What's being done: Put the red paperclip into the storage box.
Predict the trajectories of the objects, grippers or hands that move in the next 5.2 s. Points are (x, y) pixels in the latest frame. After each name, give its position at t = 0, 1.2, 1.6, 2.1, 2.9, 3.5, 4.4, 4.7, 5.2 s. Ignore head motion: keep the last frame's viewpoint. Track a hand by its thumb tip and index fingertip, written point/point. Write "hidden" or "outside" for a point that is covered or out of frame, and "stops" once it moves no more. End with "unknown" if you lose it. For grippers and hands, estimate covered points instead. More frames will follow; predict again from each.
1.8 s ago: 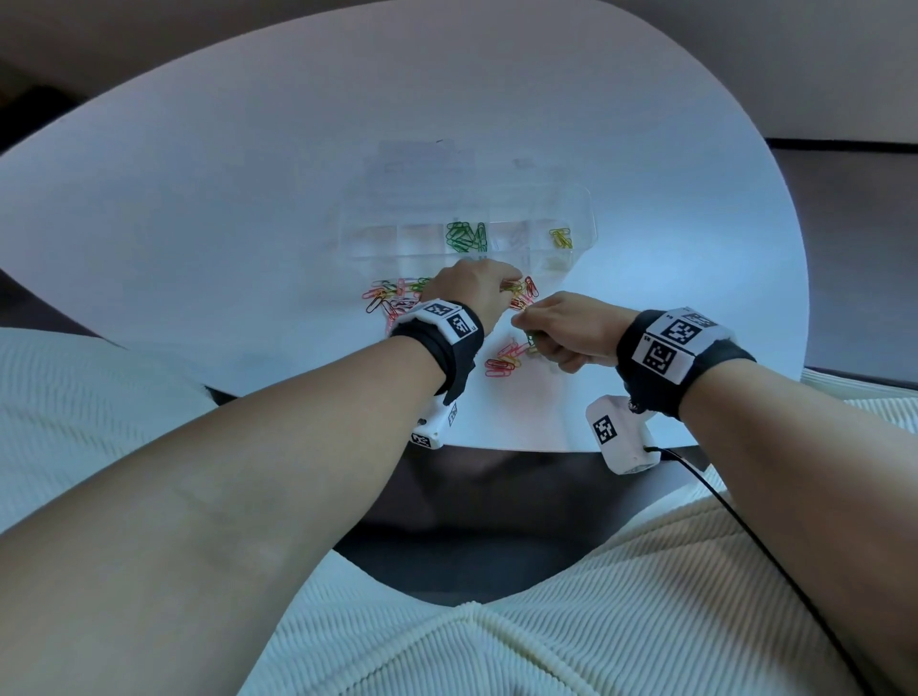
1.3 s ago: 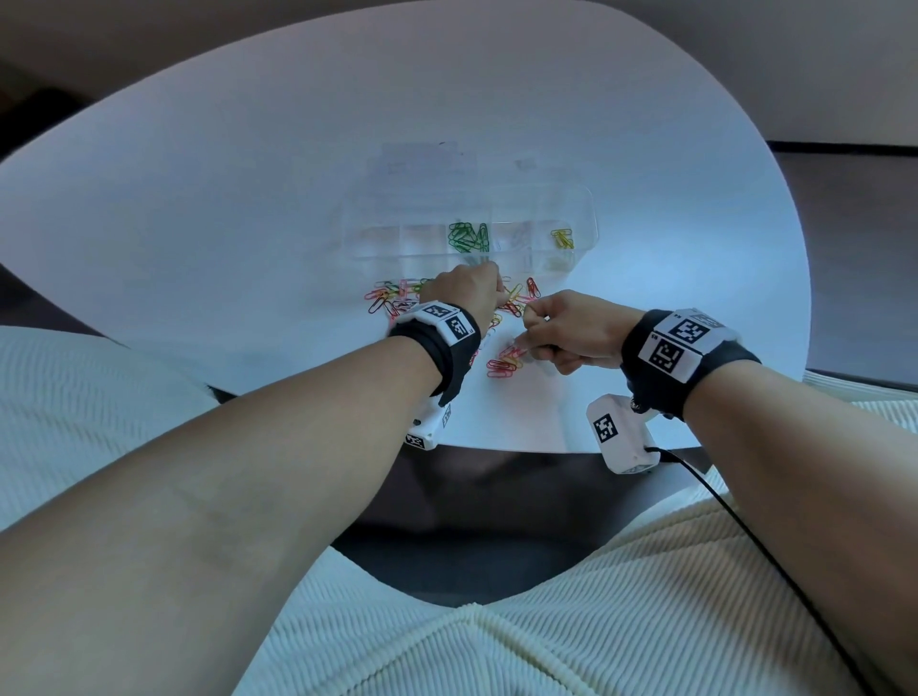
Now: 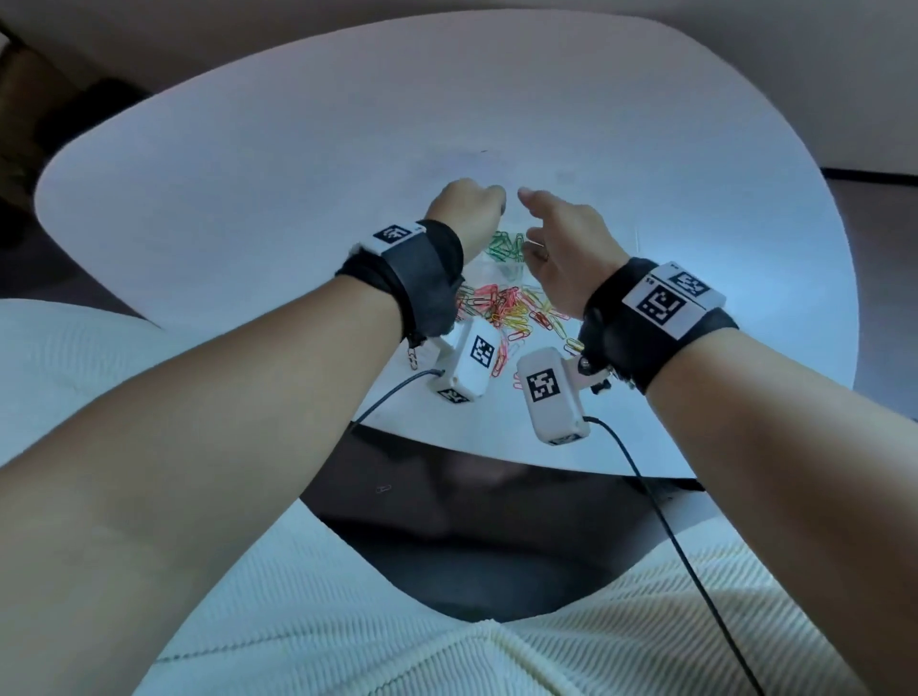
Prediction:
left hand: (496, 198)/(497, 216) (523, 398)/(533, 384) (518, 408)/(521, 398) (512, 402)/(523, 388) (462, 328)/(457, 336) (466, 352)/(479, 347) (429, 311)/(429, 325) (481, 316)/(454, 333) (448, 239)/(456, 245)
right hand: (514, 203)/(512, 227) (573, 356)/(571, 356) (553, 357)/(564, 354) (552, 360)/(561, 361) (554, 289)/(560, 328) (556, 365)/(561, 366) (532, 317)/(530, 335) (519, 311)/(539, 318) (486, 212)/(494, 219)

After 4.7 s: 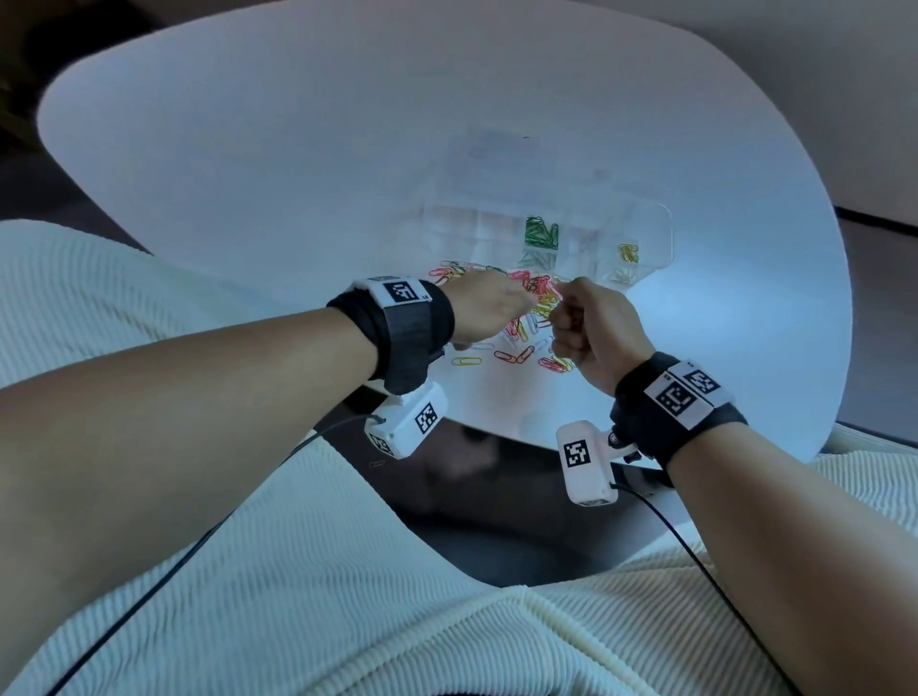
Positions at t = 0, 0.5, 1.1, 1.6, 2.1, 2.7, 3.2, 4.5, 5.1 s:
bunch of pink paperclips: hidden (496, 241) (485, 218) (490, 223) (495, 228) stops
left hand: (523, 299)/(500, 312) (506, 218)/(516, 225) (495, 154)/(497, 195) (547, 267)/(553, 265) (508, 350)/(516, 341) (494, 366)/(511, 360) (508, 329)/(515, 333) (537, 326)/(552, 314) (521, 341)/(512, 340)
right hand: (559, 298)/(582, 307) (541, 197)/(549, 204) (572, 142)/(530, 182) (587, 273)/(579, 281) (551, 365)/(557, 362) (531, 362)/(528, 361) (528, 360)/(539, 363) (621, 307)/(620, 308) (574, 323)/(564, 315)

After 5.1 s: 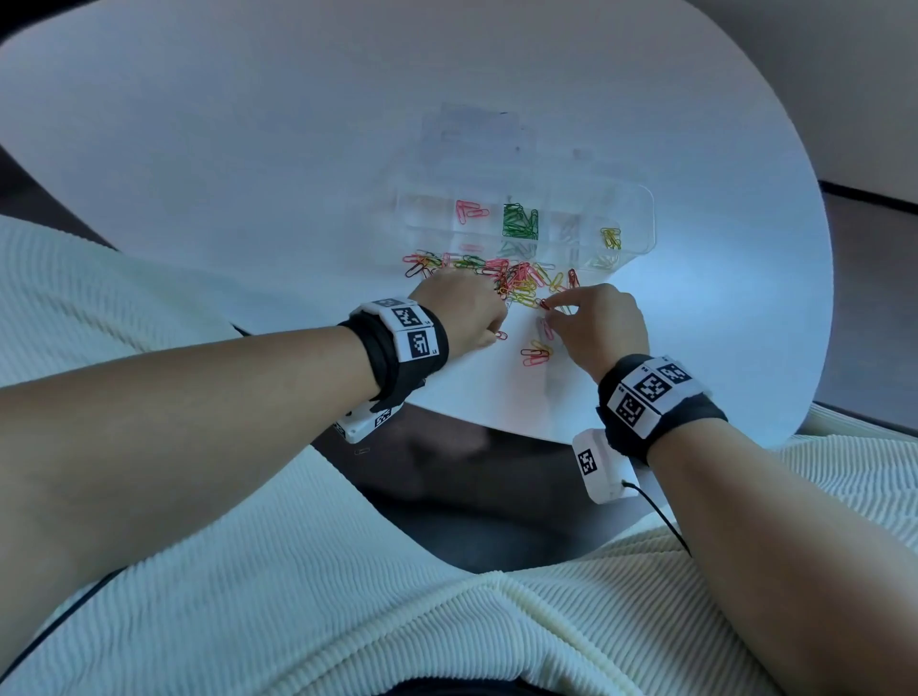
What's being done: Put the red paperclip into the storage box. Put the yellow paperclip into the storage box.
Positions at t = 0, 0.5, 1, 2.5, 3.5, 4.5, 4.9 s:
red paperclip: (499, 334) (498, 335) hidden (437, 217) (427, 218) stops
left hand: (498, 329)/(490, 328) (495, 328)/(485, 329) (529, 304)/(502, 312) (412, 190)/(441, 172) (447, 318)/(450, 324) (465, 330)/(463, 339) (460, 261)/(450, 280)
right hand: (552, 309)/(542, 301) (540, 312)/(547, 317) (597, 296)/(595, 313) (557, 151)/(523, 187) (524, 357)/(527, 348) (599, 308)/(582, 308) (578, 294)/(566, 322)

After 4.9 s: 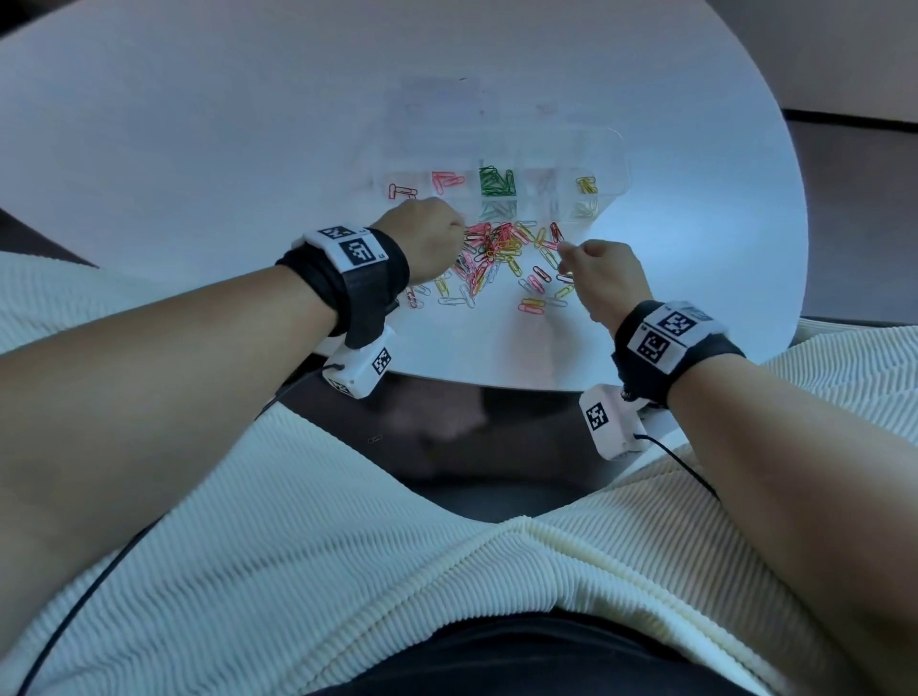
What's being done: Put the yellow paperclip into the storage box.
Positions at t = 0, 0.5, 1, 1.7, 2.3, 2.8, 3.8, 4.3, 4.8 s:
red paperclip: (556, 232) (556, 232) (556, 232) (556, 232) (556, 232) (556, 232) (582, 210) (613, 173) hidden
left hand: (447, 226)/(440, 245) (468, 202)/(480, 243) (470, 277)/(458, 279) (487, 281)/(492, 272) (487, 285)/(483, 270) (469, 291)/(471, 282) (477, 258)/(481, 266) (483, 228)/(480, 241) (440, 154)/(431, 187)
right hand: (566, 243)/(558, 274) (554, 246)/(549, 251) (529, 282)/(539, 279) (526, 302)/(529, 295) (525, 275)/(529, 279) (578, 240)/(566, 255) (582, 208)/(598, 220) (615, 168)/(609, 180) (547, 233)/(562, 249)

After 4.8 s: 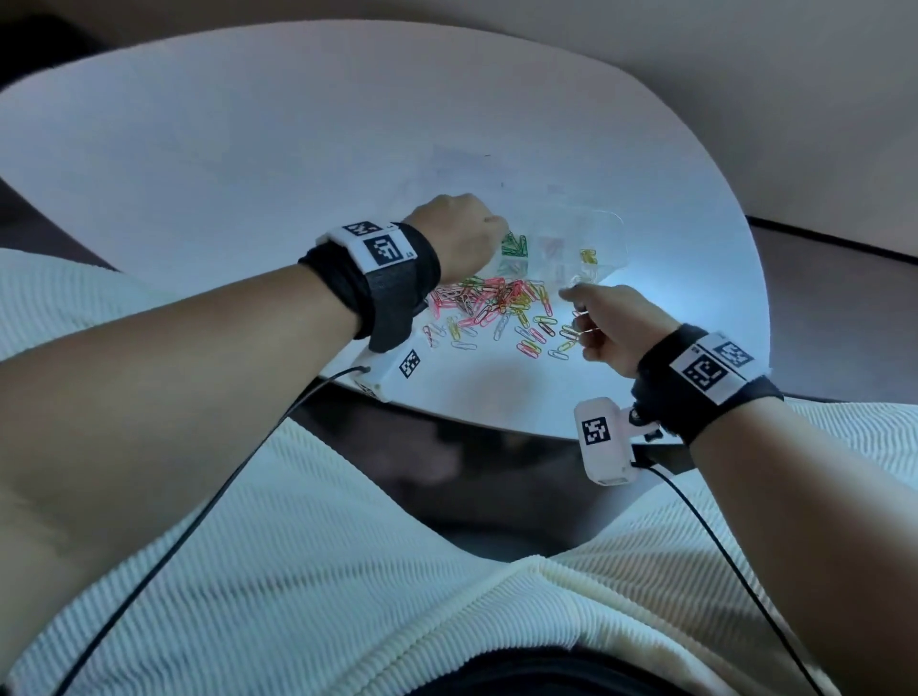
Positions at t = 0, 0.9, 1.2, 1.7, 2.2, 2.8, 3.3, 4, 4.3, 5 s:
yellow paperclip: hidden (427, 209) (441, 218) (465, 232) (488, 245) stops
left hand: (481, 217)/(473, 243) (434, 159)/(457, 179) (500, 201)/(504, 215) (530, 239)/(547, 244) (517, 377)/(547, 347) (505, 355)/(523, 353) (494, 362)/(505, 359) (501, 315)/(525, 313) (493, 301)/(521, 306) (508, 332)/(509, 327)
right hand: (561, 294)/(576, 308) (531, 162)/(498, 194) (625, 216)/(587, 236) (606, 281)/(595, 285) (572, 349)/(563, 342) (553, 355)/(559, 353) (580, 323)/(575, 326) (572, 330)/(572, 330) (557, 338)/(555, 339) (542, 340)/(549, 343)

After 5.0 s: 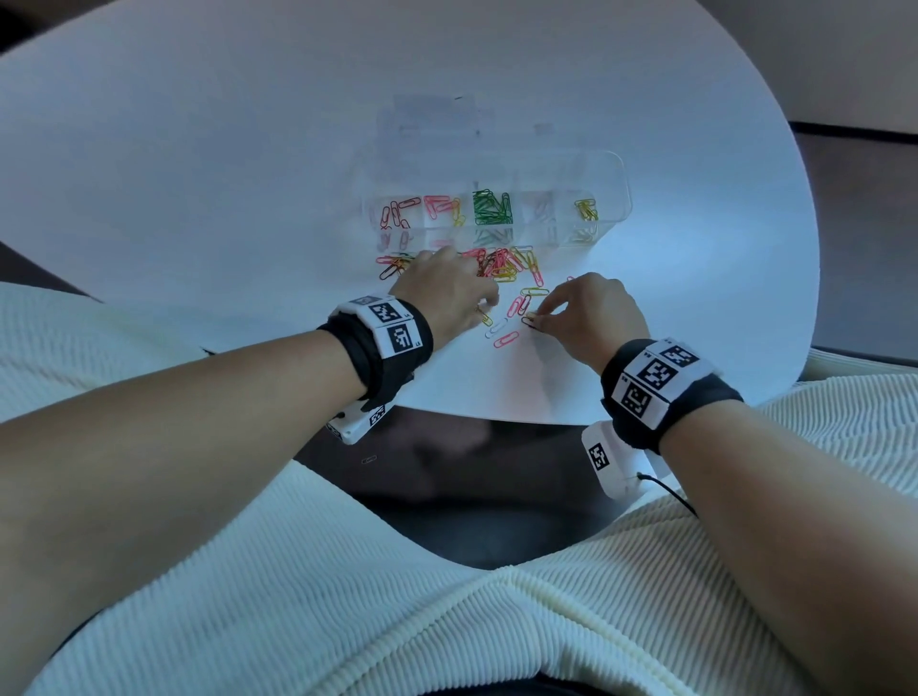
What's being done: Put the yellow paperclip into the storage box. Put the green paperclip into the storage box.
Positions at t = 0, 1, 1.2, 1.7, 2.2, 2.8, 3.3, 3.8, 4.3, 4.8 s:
bunch of yellow paperclips: hidden hidden hidden hidden (528, 263) (567, 231) (597, 207) (597, 207) hidden hidden
left hand: (489, 309)/(491, 301) (501, 246)/(493, 272) (507, 264)/(497, 285) (518, 255)/(514, 276) (527, 245)/(525, 257) (525, 225)/(522, 261) (562, 191)/(572, 193) (606, 161)/(613, 162) (389, 192)/(371, 161) (348, 200)/(350, 201)
right hand: (529, 314)/(539, 315) (572, 267)/(577, 275) (578, 268)/(597, 273) (553, 259)/(584, 261) (538, 237)/(513, 301) (529, 254)/(538, 285) (643, 121)/(612, 172) (696, 97)/(662, 116) (471, 171)/(473, 182) (463, 225)/(465, 199)

